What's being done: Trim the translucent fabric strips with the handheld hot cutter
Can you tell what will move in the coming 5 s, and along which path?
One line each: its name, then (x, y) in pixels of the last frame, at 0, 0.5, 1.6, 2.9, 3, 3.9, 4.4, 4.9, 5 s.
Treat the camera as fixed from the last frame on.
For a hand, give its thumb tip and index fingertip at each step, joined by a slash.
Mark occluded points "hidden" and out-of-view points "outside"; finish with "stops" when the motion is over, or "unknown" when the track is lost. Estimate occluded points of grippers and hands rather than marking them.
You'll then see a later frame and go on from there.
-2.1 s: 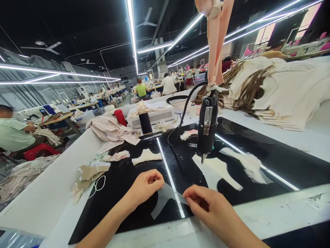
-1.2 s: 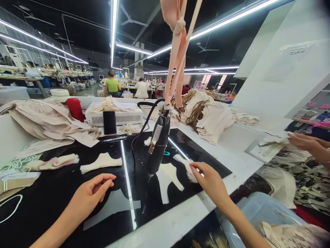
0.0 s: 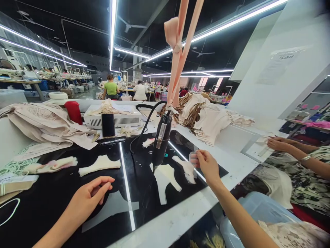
translucent fabric strip: (194, 159) (187, 172) (114, 205) (122, 195) (123, 195) (121, 205) (118, 209) (119, 213) (110, 220)
left hand: (112, 182)/(113, 182) (114, 183)/(114, 183) (123, 190)/(115, 202) (121, 192)/(114, 195) (121, 192)/(114, 195) (124, 211)/(121, 211) (133, 220)/(132, 199) (131, 200)/(125, 215) (130, 198)/(123, 216)
right hand: (192, 151)/(193, 150) (185, 155)/(182, 160) unknown

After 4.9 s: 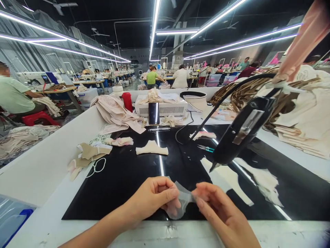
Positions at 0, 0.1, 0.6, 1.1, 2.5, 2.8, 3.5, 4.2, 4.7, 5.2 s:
black handheld hot cutter: (243, 131) (243, 131) (243, 131) (243, 131) (243, 131) (243, 131) (243, 131) (243, 131) (243, 131) (224, 134)
translucent fabric strip: (180, 198) (175, 202) (172, 191) (167, 184) (165, 183) (167, 182) (168, 183) (169, 185) (171, 188) (171, 188)
left hand: (185, 189)/(175, 199) (184, 186)/(174, 199) (179, 181)/(171, 187) (159, 186)/(159, 186) (165, 185)/(167, 190) (173, 193)/(173, 193) (172, 194)/(171, 193) (172, 196)/(172, 194) (172, 196)/(171, 198) (174, 201)/(171, 201)
right hand: (196, 196)/(195, 190) (201, 193)/(200, 184) (180, 188)/(178, 194) (177, 186)/(172, 185) (175, 186)/(172, 190) (176, 186)/(173, 190) (176, 185)/(173, 193) (177, 188)/(176, 196) (199, 192)/(195, 179) unknown

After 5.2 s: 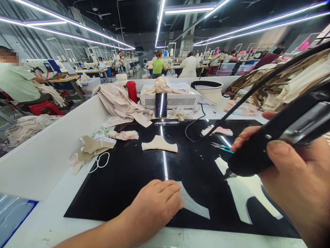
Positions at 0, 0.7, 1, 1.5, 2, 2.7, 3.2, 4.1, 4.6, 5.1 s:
black handheld hot cutter: (263, 139) (238, 137) (236, 138) (230, 136) (223, 136) (306, 162) (320, 171) outside (319, 172) (224, 151)
translucent fabric strip: (184, 196) (184, 196) (184, 196) (184, 196) (184, 196) (184, 196) (184, 196) (184, 196) (190, 201) (168, 198)
translucent fabric strip: (184, 195) (184, 195) (184, 195) (184, 195) (184, 195) (184, 195) (184, 195) (184, 195) (190, 201) (167, 198)
left hand: (184, 203)/(179, 201) (186, 202)/(181, 199) (184, 201)/(180, 200) (183, 202)/(182, 200) (184, 201)/(181, 201) (182, 202)/(183, 198) (201, 225)/(199, 212) (200, 224)/(201, 216) (182, 211)/(187, 200) (155, 202)/(157, 198)

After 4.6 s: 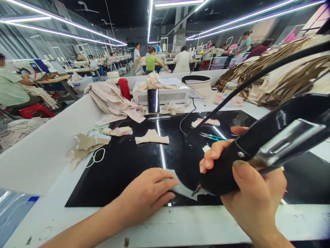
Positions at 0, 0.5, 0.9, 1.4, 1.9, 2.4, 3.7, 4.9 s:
black handheld hot cutter: (268, 145) (197, 135) (186, 133) (191, 136) (193, 138) (197, 147) (182, 146) (181, 146)
translucent fabric strip: (176, 183) (159, 184) stops
translucent fabric strip: (176, 182) (159, 183) stops
left hand: (173, 194)/(178, 185) (150, 190)/(152, 186) (152, 189)/(152, 186) (148, 191)/(154, 186) (148, 193)/(152, 185) (145, 188)/(145, 189) (142, 194)/(144, 194) (145, 204)/(149, 200)
right hand: (229, 157)/(232, 134) (169, 149)/(178, 132) (159, 148)/(170, 136) (162, 149)/(173, 135) (163, 152)/(176, 135) (174, 153)/(185, 139) (153, 159)/(166, 141) (151, 162)/(164, 142)

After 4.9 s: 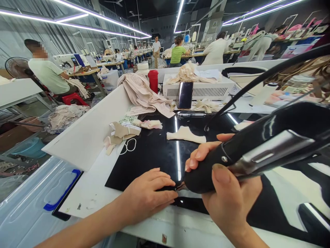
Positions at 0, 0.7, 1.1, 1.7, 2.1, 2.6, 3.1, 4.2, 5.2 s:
black handheld hot cutter: (260, 148) (257, 153) (265, 149) (299, 141) (280, 136) (273, 137) (278, 149) (321, 140) (300, 140)
translucent fabric strip: (188, 193) (188, 193) (188, 193) (200, 186) (198, 184) (198, 184) (198, 184) (189, 175) (189, 179)
translucent fabric strip: (188, 193) (188, 193) (188, 193) (200, 186) (198, 183) (198, 183) (198, 183) (190, 175) (189, 178)
left hand: (174, 199)/(178, 196) (172, 189)/(176, 189) (173, 192)/(179, 191) (188, 199)/(202, 180) (190, 209)/(201, 178) (192, 218)/(202, 177) (191, 219)/(202, 178) (175, 162)/(179, 163) (192, 214)/(201, 179)
right hand: (211, 159)/(219, 140) (217, 162)/(223, 142) (216, 162)/(223, 141) (252, 147)/(261, 130) (235, 145)/(244, 129) (232, 145)/(239, 131) (234, 159)/(237, 140) (268, 146)/(268, 129) (242, 151)/(247, 134)

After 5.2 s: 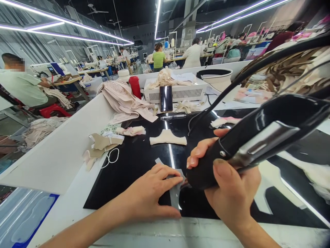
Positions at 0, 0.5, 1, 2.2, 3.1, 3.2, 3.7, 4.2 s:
black handheld hot cutter: (255, 141) (261, 152) (262, 169) (278, 142) (281, 146) (280, 150) (273, 156) (270, 170)
translucent fabric strip: (176, 185) (176, 187) (176, 187) (187, 181) (187, 186) stops
translucent fabric strip: (176, 185) (176, 187) (176, 187) (187, 181) (187, 185) stops
left hand: (183, 224)/(188, 183) (181, 223)/(188, 186) (182, 221)/(187, 189) (184, 219)/(186, 198) (181, 210)/(188, 195) (181, 214)/(190, 196) (180, 214)/(190, 198) (179, 215)/(193, 199)
right hand: (210, 156)/(216, 136) (214, 170)/(217, 144) (214, 180)/(215, 154) (228, 155)/(235, 134) (228, 157)/(235, 137) (230, 163)/(234, 141) (219, 168)/(227, 145) (215, 180)/(220, 155)

